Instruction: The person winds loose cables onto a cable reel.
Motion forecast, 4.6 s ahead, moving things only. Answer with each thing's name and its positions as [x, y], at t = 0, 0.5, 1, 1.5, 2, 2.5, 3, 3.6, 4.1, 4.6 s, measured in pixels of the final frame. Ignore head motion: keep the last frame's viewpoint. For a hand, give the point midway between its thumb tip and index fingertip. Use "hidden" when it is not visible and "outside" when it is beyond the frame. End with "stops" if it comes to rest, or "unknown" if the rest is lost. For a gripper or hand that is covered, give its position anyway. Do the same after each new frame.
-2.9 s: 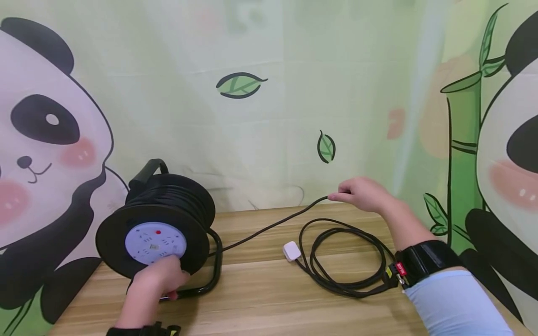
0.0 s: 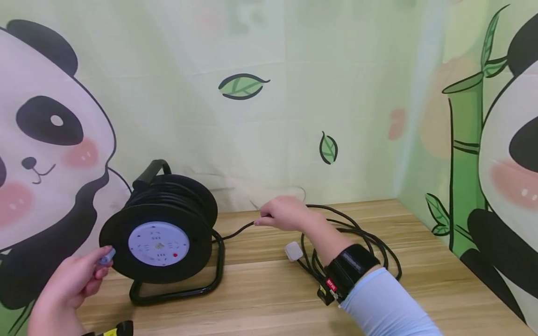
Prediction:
left hand: [123, 248] [126, 222] [130, 215] [130, 214] [129, 215] [129, 216] [131, 216] [131, 211] [142, 214] [155, 210]
right hand: [262, 219] [237, 233] [235, 237] [261, 224] [328, 202] [342, 196] [341, 197] [339, 201] [333, 203] [323, 206]

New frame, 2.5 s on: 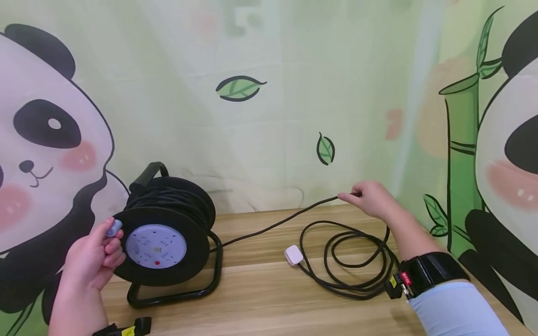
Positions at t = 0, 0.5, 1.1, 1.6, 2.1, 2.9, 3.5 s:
black cable with white plug: [334, 238] [333, 237] [333, 237] [331, 238] [330, 240] [328, 241] [325, 248]
left hand: [126, 219] [128, 218] [129, 214] [139, 216] [152, 212] [192, 220] [208, 239]
right hand: [340, 197] [339, 198] [336, 202] [330, 204] [320, 207] [299, 214] [277, 220]

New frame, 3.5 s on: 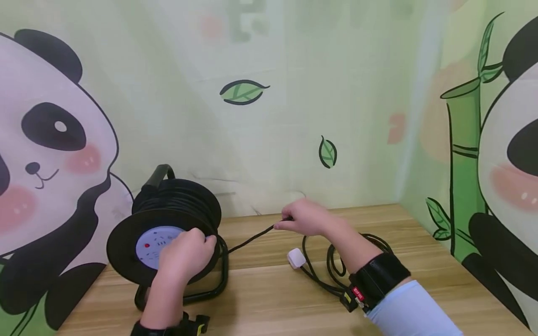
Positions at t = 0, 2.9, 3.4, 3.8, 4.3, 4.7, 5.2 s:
black cable with white plug: [329, 250] [349, 240] [347, 237] [348, 237] [347, 236] [345, 237] [343, 240]
right hand: [280, 222] [346, 192] [345, 191] [346, 192] [342, 196] [331, 199] [314, 206]

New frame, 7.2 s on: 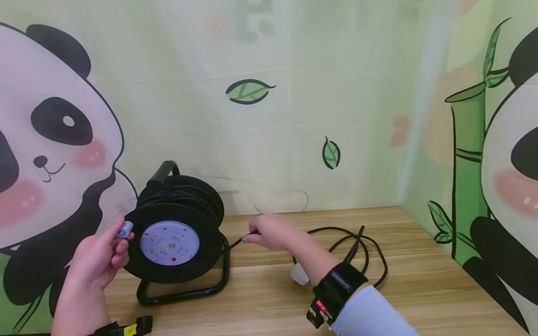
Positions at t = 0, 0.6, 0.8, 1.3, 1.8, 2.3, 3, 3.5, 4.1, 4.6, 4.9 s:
black cable with white plug: [335, 245] [330, 243] [331, 242] [328, 240] [322, 245] [328, 239] [337, 242] stops
left hand: [137, 220] [163, 212] [161, 210] [158, 211] [157, 210] stops
right hand: [249, 235] [237, 242] [238, 242] [255, 238] [295, 223] [317, 212] [350, 204] [348, 197] [350, 202] stops

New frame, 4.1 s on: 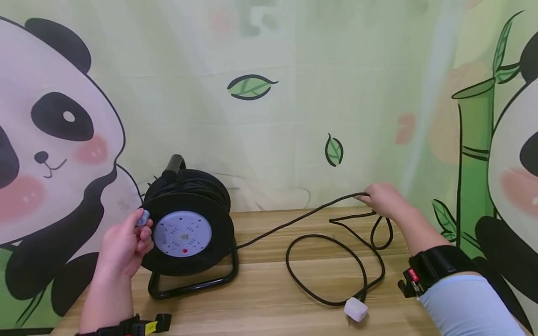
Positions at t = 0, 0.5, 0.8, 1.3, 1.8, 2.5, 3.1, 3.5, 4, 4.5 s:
black cable with white plug: [339, 240] [339, 241] [340, 242] [339, 242] [335, 247] [324, 245] [304, 249] [297, 257] [293, 261] [304, 255]
left hand: [154, 207] [155, 207] [155, 207] [157, 209] [174, 211] [200, 212] [225, 230] [228, 243] [226, 245] [224, 249]
right hand: [352, 201] [348, 201] [350, 201] [345, 201] [329, 204] [306, 211] [275, 221] [260, 228] [256, 236] [285, 228]

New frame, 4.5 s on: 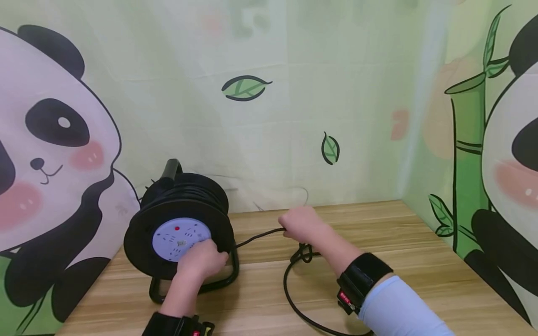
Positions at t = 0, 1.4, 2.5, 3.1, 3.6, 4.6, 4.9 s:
black cable with white plug: [303, 254] [325, 247] [356, 213] [357, 206] [351, 208] [329, 228] [321, 233]
left hand: [222, 250] [221, 247] [222, 250] [221, 252] [216, 255] [185, 275] [177, 271]
right hand: [283, 227] [307, 209] [350, 189] [348, 189] [341, 195] [312, 208] [305, 212]

